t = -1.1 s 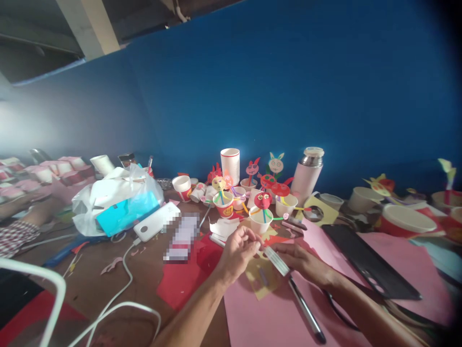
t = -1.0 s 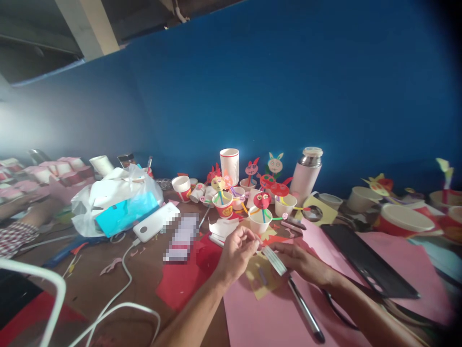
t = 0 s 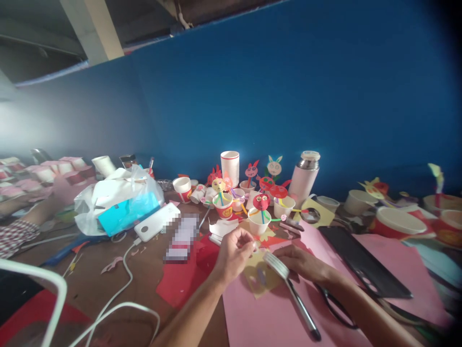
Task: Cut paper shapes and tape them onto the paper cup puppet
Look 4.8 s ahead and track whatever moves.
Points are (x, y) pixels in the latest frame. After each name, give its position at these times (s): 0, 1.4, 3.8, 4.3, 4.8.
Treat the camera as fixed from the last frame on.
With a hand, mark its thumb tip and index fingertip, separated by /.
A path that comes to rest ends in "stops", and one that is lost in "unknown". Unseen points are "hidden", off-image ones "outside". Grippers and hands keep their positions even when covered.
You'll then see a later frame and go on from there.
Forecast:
roll of clear tape: (276, 265) (258, 259) (248, 255) (249, 257) (256, 269)
black-handled scissors: (330, 300) (330, 300) (284, 304) (280, 310) (292, 295)
left hand: (257, 243)/(254, 245) (253, 248)/(251, 252) (242, 240)/(236, 230) (249, 243)/(241, 233) (247, 247)/(240, 236)
right hand: (273, 261)/(278, 276) (273, 245)/(273, 257) (310, 329)/(280, 314) (302, 322)/(275, 305) (301, 311)/(284, 304)

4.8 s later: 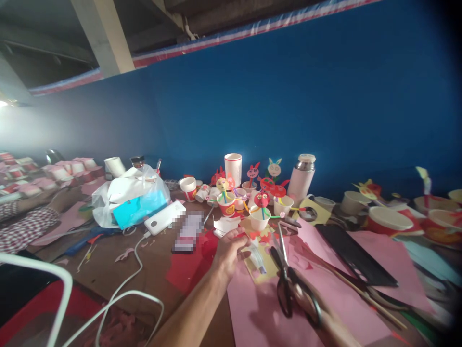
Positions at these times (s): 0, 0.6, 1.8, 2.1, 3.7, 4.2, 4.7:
roll of clear tape: (256, 258) (271, 271) (262, 240) stops
black-handled scissors: (287, 273) (289, 262) hidden hidden (279, 249) (292, 255) (301, 259)
left hand: (248, 238)/(243, 229) (256, 254)/(253, 241) (250, 235)/(246, 226) (250, 234)/(246, 225) (252, 229)/(248, 219) (248, 227)/(248, 221) (253, 235)/(253, 225)
right hand: (294, 287)/(281, 286) (281, 269)/(281, 253) unknown

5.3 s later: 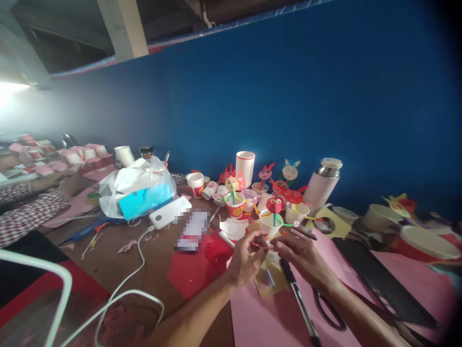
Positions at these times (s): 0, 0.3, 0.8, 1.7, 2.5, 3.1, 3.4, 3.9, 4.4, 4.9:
small piece of clear tape: (269, 243) (268, 243) (269, 243) (289, 233) (281, 231) (270, 249) (270, 253) (291, 237) (300, 228) (296, 230)
left hand: (270, 248)/(268, 235) (269, 247)/(267, 235) (265, 245)/(268, 239) (252, 273)/(251, 282) (259, 279)/(263, 282) (268, 258)/(272, 252) (272, 259)/(271, 257) (259, 238)/(259, 244) (251, 237)/(255, 239) (257, 208)/(257, 210)
right hand: (274, 243)/(272, 250) (271, 244)/(271, 250) (275, 247)/(274, 254) (290, 234)/(288, 235) (288, 237)/(285, 230) (283, 256)/(281, 227) (279, 256)/(277, 227) (299, 238)/(303, 213) (311, 226)/(320, 205) (300, 231)/(308, 209)

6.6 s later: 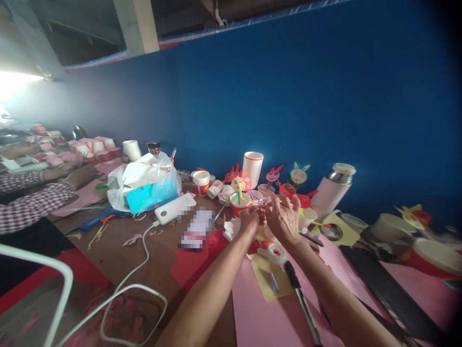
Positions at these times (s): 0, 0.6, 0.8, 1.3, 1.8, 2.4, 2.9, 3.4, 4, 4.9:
right hand: (270, 205)/(267, 188) (276, 199)/(271, 192) (278, 200)/(273, 194) (274, 205)/(269, 205) (274, 204)/(268, 207) (274, 196)/(275, 200) (267, 200)/(270, 207) (263, 202)/(265, 207) (264, 204)/(267, 208) (264, 205)/(268, 211)

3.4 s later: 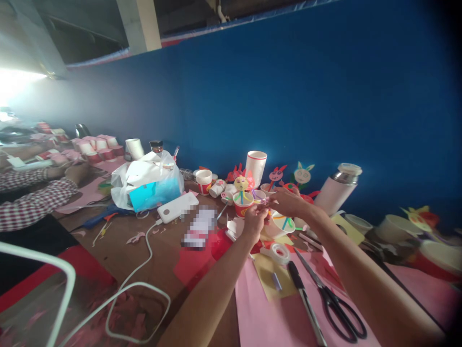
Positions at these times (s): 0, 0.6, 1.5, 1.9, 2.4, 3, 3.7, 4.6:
right hand: (266, 202)/(268, 207) (267, 203)/(270, 208) (267, 204)/(271, 210) (267, 204)/(268, 210) (267, 205)/(268, 206) (271, 202)/(271, 208) (271, 204)/(270, 209) (306, 225)/(301, 225)

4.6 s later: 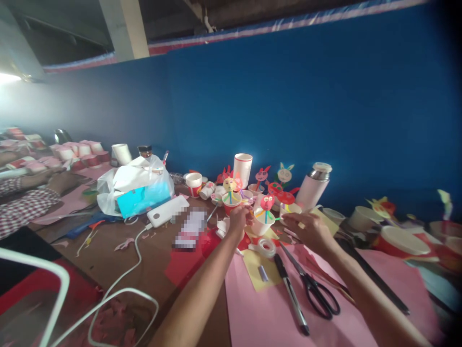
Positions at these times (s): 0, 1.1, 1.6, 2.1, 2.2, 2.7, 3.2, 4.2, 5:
black and silver marker pen: (291, 292) (291, 292) (291, 292) (291, 292) (291, 292) (291, 292) (291, 292) (291, 292) (332, 292)
yellow paper piece: (261, 271) (261, 271) (261, 271) (261, 271) (261, 271) (261, 271) (261, 271) (261, 271) (272, 278)
left hand: (250, 210)/(251, 209) (248, 203)/(252, 203) (258, 223)/(261, 219) (256, 222)/(258, 221) (256, 222)/(258, 219) (261, 223)/(262, 224) (269, 250)/(261, 260) (274, 277)/(273, 258) (270, 279)/(267, 269)
right hand: (288, 219)/(284, 220) (270, 223)/(278, 217) (265, 228)/(274, 226) (274, 234)/(277, 233) (276, 236)/(278, 236) (320, 241)/(316, 242) (291, 277)/(293, 279) (281, 276)/(283, 281) (284, 272)/(280, 265)

